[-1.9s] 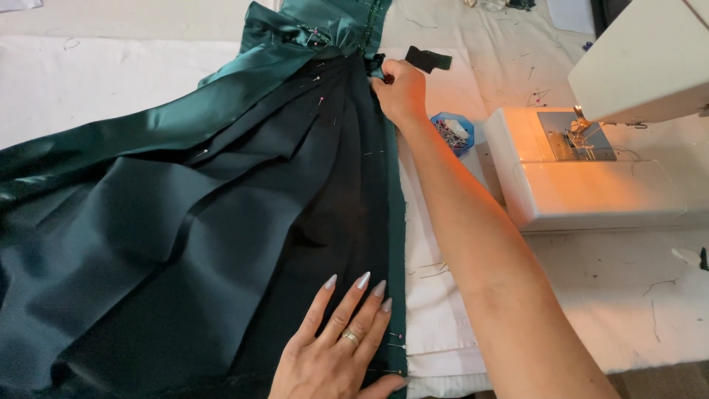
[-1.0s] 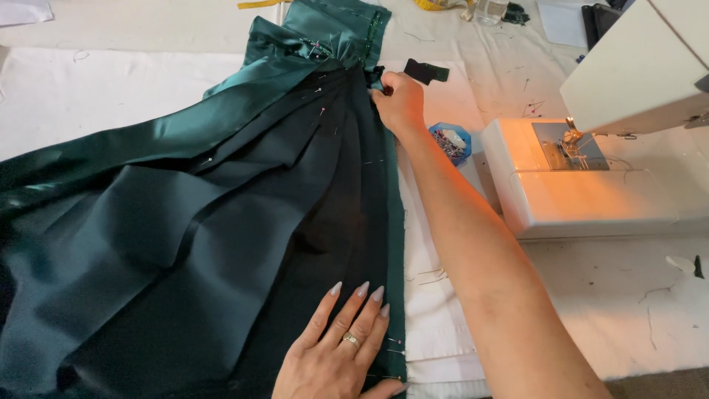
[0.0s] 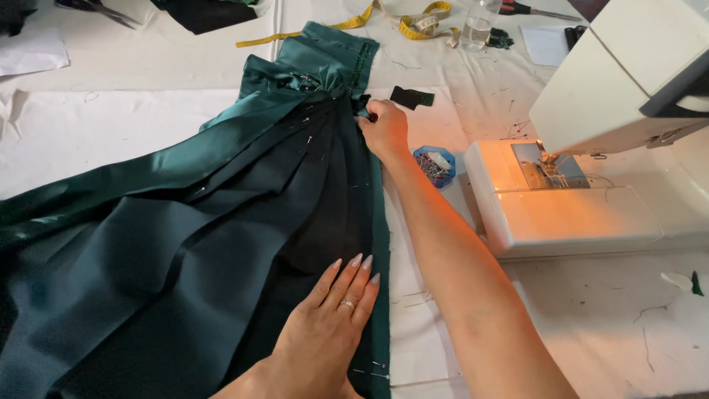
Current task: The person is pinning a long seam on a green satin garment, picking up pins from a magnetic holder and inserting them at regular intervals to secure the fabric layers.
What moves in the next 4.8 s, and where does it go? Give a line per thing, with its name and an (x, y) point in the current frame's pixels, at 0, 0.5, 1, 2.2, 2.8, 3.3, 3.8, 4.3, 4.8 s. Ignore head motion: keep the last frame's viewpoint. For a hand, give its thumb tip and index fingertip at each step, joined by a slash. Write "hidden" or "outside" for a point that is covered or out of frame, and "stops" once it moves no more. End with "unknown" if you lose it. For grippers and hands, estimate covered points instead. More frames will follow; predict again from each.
left hand: (380, 385)/(378, 284) (371, 348)/(380, 287) outside/(381, 286) outside/(389, 286) stops
right hand: (359, 117)/(368, 123) (358, 119)/(367, 124) (391, 117)/(396, 132) (392, 234)/(371, 230) (378, 243)/(377, 232) (376, 245)/(373, 239) (381, 244)/(375, 241) (383, 243)/(378, 236) (383, 248)/(379, 241)

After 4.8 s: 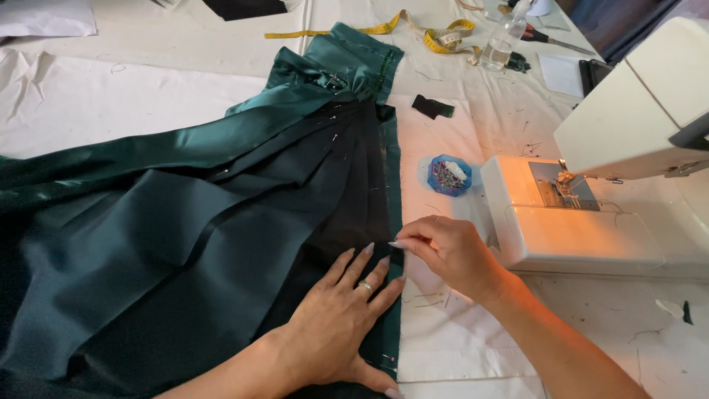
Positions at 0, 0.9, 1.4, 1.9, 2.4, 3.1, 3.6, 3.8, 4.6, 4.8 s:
left hand: (397, 398)/(404, 280) (396, 398)/(405, 282) (395, 397)/(404, 282) (395, 397)/(395, 282) (394, 398)/(390, 281) (397, 391)/(388, 277) (405, 363)/(380, 273) (407, 362)/(384, 276) (406, 360)/(389, 275) (401, 365)/(386, 269)
right hand: (401, 246)/(398, 239) (402, 251)/(405, 247) (399, 254)/(405, 256) (396, 256)/(406, 257) (400, 253)/(407, 256) (396, 260)/(404, 267) (401, 252)/(406, 257) (411, 241)/(407, 243) (419, 254)/(405, 254) (420, 255)/(401, 251)

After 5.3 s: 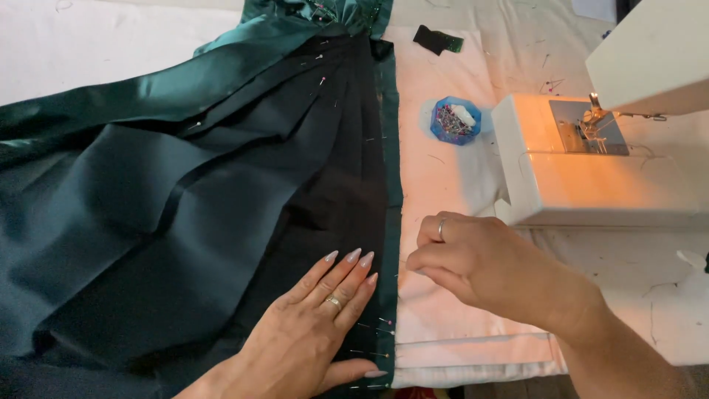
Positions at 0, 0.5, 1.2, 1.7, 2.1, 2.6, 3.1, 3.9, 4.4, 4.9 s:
green-headed sewing pin: (400, 274) (397, 287) (380, 287) (379, 289) (377, 289) (385, 277) (387, 278) (375, 291) stops
left hand: (382, 371)/(378, 278) (389, 382)/(376, 295) (379, 387)/(377, 306) (379, 385)/(379, 308) (379, 386)/(378, 309) (382, 389)/(376, 305) (374, 361)/(372, 305) (358, 338)/(374, 301) (374, 360)/(376, 300) (363, 344)/(373, 309)
right hand: (421, 268)/(413, 269) (417, 279)/(425, 290) (420, 286)/(411, 297) (413, 291)/(403, 298) (410, 294)/(403, 301) (417, 284)/(406, 284) (422, 283)/(407, 286) (405, 296)/(397, 299) (398, 297)/(383, 291) (394, 296)/(383, 287)

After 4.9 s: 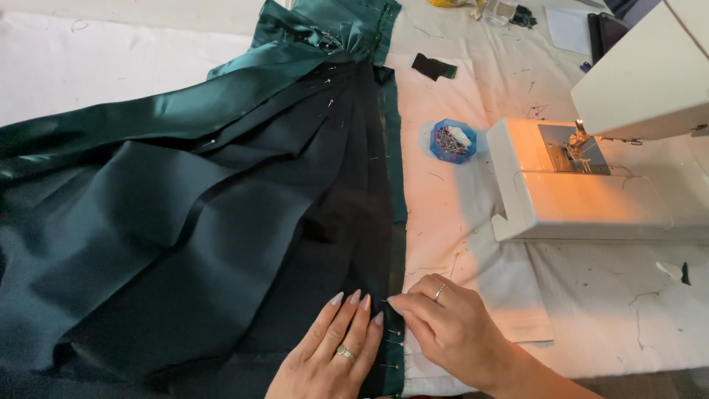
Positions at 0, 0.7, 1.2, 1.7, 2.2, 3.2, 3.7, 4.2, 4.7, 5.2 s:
yellow-headed sewing pin: hidden (454, 268) (450, 266) (457, 268) (456, 268) (400, 272) (394, 271) (390, 274) (394, 284) (396, 269)
left hand: (374, 354)/(382, 320) (379, 345)/(392, 311) (407, 376)/(384, 279) (401, 374)/(380, 273) (387, 361)/(374, 272) (355, 288)/(352, 284) (360, 294)/(352, 293) (369, 301)/(384, 268) (394, 370)/(391, 283) (390, 377)/(390, 286)
right hand: (402, 308)/(391, 299) (470, 270)/(464, 266) (462, 271)/(466, 262) (492, 257)/(479, 273) (485, 257)/(478, 274) (429, 262)/(412, 264) (411, 273)/(401, 269) (412, 274)/(397, 274) (413, 287)/(402, 283) (421, 268)/(410, 268)

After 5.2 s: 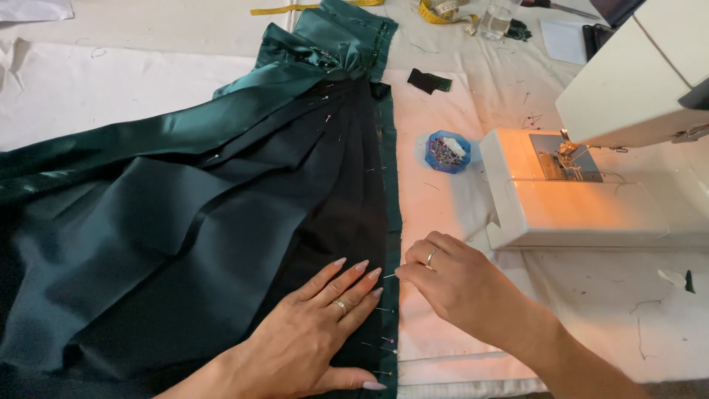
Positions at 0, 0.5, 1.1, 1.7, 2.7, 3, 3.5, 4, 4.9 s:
silver sewing pin: (427, 277) (427, 277) (427, 277) (427, 277) (427, 277) (427, 277) (427, 277) (427, 277) (435, 265)
left hand: (379, 381)/(382, 293) (378, 386)/(381, 294) (377, 384)/(380, 295) (382, 386)/(375, 304) (383, 386)/(374, 305) (382, 384)/(372, 305) (381, 383)/(374, 306) (397, 352)/(372, 298) (390, 333)/(368, 273)
right hand: (413, 275)/(402, 276) (412, 277)/(399, 284) (411, 287)/(400, 291) (404, 290)/(391, 283) (397, 294)/(400, 292) (398, 291)/(403, 292) (387, 292)/(399, 286) (448, 281)/(437, 272) (445, 272)/(449, 271)

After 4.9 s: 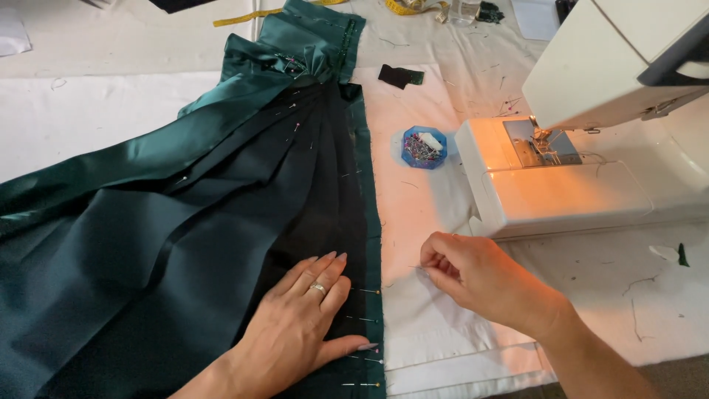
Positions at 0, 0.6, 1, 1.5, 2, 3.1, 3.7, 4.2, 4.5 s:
silver sewing pin: (417, 268) (417, 272) (418, 269) (423, 265) (422, 244) (419, 249) (377, 240) (373, 260) (367, 263)
left hand: (374, 345)/(346, 285) (372, 345)/(342, 291) (386, 322)/(358, 289) (415, 260)/(414, 265) (412, 232)/(415, 235) (408, 246)/(411, 247) (371, 353)/(354, 252) (372, 351)/(336, 283) (370, 351)/(327, 296)
right hand: (426, 275)/(430, 274) (429, 273)/(425, 278) (429, 271)/(429, 271) (431, 271)/(429, 264) (430, 262)/(425, 254) (431, 250)/(427, 247) (395, 242)/(390, 240) (393, 254)/(387, 260) (392, 255)/(382, 259)

